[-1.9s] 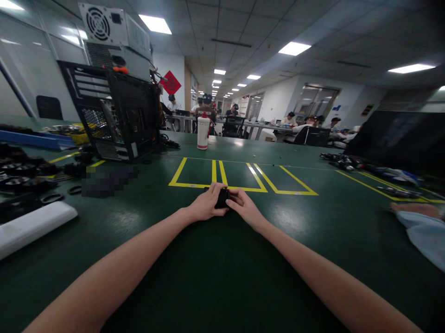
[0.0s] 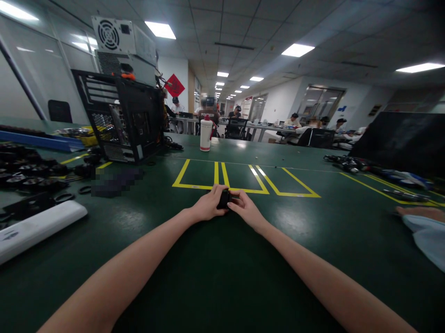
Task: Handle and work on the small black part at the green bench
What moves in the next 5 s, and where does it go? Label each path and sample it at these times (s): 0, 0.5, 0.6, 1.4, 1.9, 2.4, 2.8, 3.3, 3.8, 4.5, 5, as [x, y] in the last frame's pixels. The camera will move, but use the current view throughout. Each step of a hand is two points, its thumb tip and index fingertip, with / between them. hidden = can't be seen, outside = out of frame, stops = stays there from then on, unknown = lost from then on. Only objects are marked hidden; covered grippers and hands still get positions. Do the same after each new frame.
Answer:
small black part: [224, 199] [224, 199] [224, 201] [224, 200] [224, 201] [224, 200] [224, 201] [224, 200] [224, 200] [221, 202] [218, 207]
left hand: [226, 211]/[229, 190] [227, 212]/[229, 190] [227, 212]/[229, 190] [227, 212]/[229, 191] [227, 212]/[230, 191] [227, 212]/[229, 190] [227, 213]/[229, 190] [227, 212]/[229, 190] [228, 212]/[229, 190] [223, 213]/[226, 192] [221, 219]/[223, 196]

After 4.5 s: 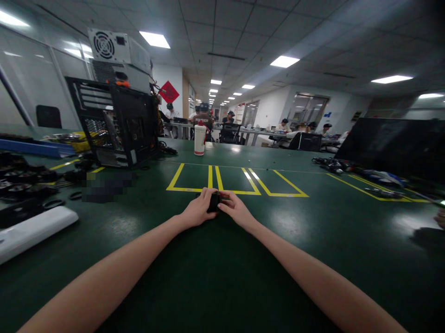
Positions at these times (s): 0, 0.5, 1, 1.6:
small black part: [213, 203] [210, 207] [207, 211] [207, 210]
left hand: [216, 213]/[218, 193] [214, 218]/[215, 196] [210, 221]/[212, 199] [209, 222]/[212, 199]
right hand: [220, 206]/[219, 195] [218, 209]/[217, 200] [216, 214]/[215, 206] [215, 216]/[214, 206]

